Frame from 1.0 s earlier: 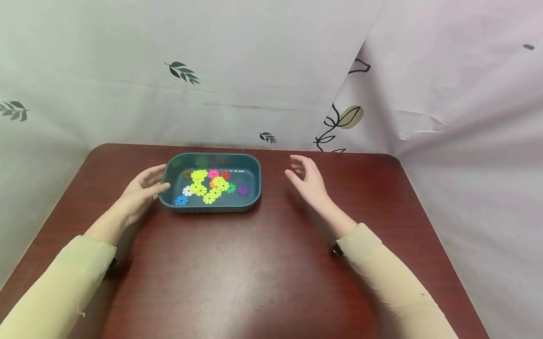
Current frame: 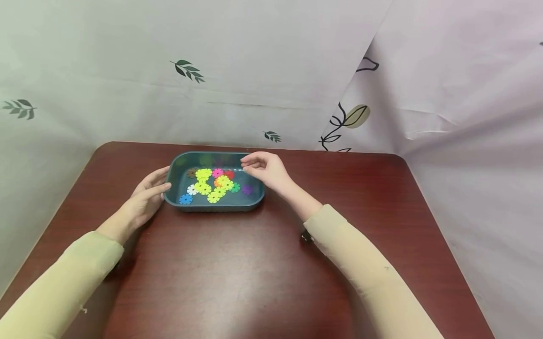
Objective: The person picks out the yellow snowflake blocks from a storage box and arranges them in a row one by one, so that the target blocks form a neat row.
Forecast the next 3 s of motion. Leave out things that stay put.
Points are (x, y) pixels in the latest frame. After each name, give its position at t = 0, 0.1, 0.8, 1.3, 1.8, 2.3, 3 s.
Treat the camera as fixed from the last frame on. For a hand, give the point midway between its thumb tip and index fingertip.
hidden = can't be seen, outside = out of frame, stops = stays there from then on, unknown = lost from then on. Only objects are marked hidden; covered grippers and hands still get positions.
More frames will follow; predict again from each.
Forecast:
yellow snowflake block: (227, 185) (227, 185) (227, 185) (226, 183) (226, 183) (225, 186) (237, 165)
right hand: (238, 165) (231, 167) (218, 180) (218, 185) (218, 187) (217, 184) (231, 161)

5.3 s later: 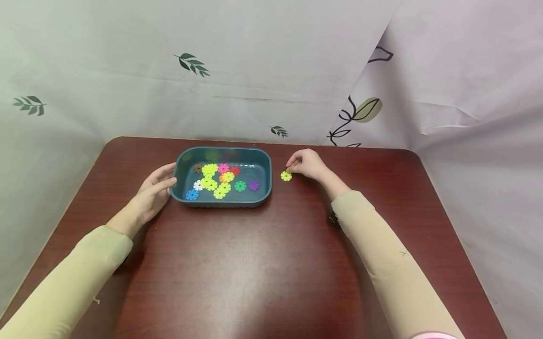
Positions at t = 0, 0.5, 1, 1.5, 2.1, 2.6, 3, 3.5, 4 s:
yellow snowflake block: (225, 187) (225, 187) (225, 187) (225, 187) (225, 187) (224, 187) (224, 188) (224, 187) (230, 176)
right hand: (283, 169) (272, 148) (240, 150) (221, 167) (214, 183) (216, 188) (217, 188) (217, 184) (223, 170)

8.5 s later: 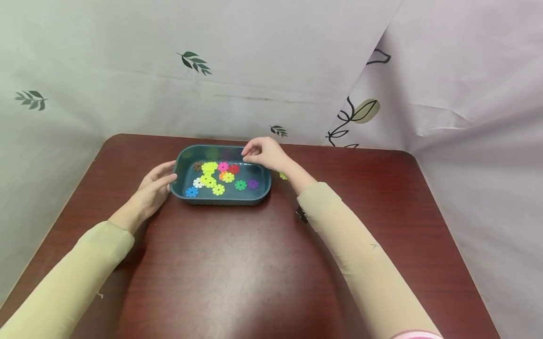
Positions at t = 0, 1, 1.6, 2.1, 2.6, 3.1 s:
right hand: (239, 157) (220, 176) stops

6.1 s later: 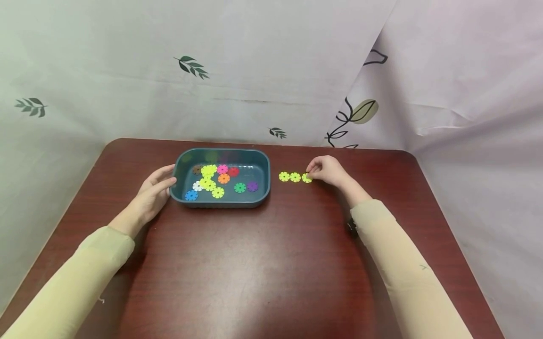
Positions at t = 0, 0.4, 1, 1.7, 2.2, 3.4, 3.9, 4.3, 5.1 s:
right hand: (305, 175) (304, 174) (299, 163) (263, 154) (231, 164) (211, 191) stops

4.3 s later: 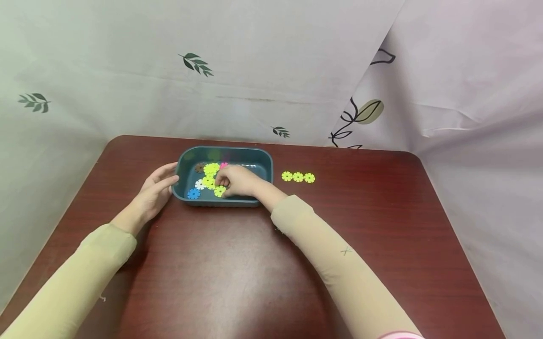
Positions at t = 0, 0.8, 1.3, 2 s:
yellow snowflake block: (220, 191) (220, 190) (219, 190) (226, 176)
right hand: (213, 191) (214, 192) (213, 188) (219, 172)

